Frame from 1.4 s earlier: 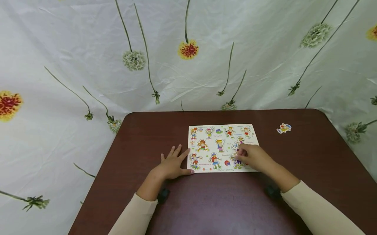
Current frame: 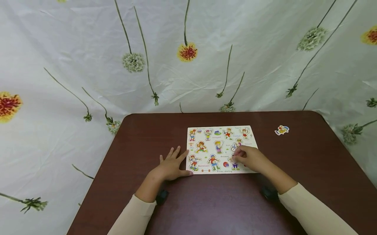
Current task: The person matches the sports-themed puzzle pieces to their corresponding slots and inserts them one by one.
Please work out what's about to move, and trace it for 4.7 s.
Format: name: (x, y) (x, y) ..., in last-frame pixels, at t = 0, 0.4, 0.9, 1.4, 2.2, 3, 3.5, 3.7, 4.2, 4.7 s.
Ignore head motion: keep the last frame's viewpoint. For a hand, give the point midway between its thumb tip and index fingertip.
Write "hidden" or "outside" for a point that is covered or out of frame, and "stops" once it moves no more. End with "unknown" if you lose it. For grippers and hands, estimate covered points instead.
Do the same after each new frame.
table tennis player puzzle piece with blue cap: (282, 130) (282, 130) (282, 130) (282, 130) (281, 130) (279, 132) (269, 138) (265, 143) (256, 159) (255, 160)
right hand: (227, 157) (236, 144) (253, 134) (270, 127) (276, 128) (273, 131) (261, 138) (257, 143) (248, 156) (246, 160)

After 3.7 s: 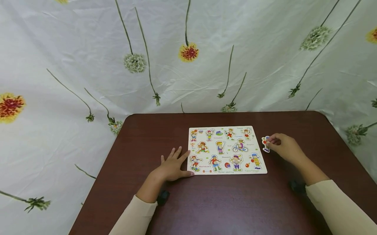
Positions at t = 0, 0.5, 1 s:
table tennis player puzzle piece with blue cap: (267, 144) (257, 160) (256, 161)
right hand: (259, 143) (250, 157) (248, 160)

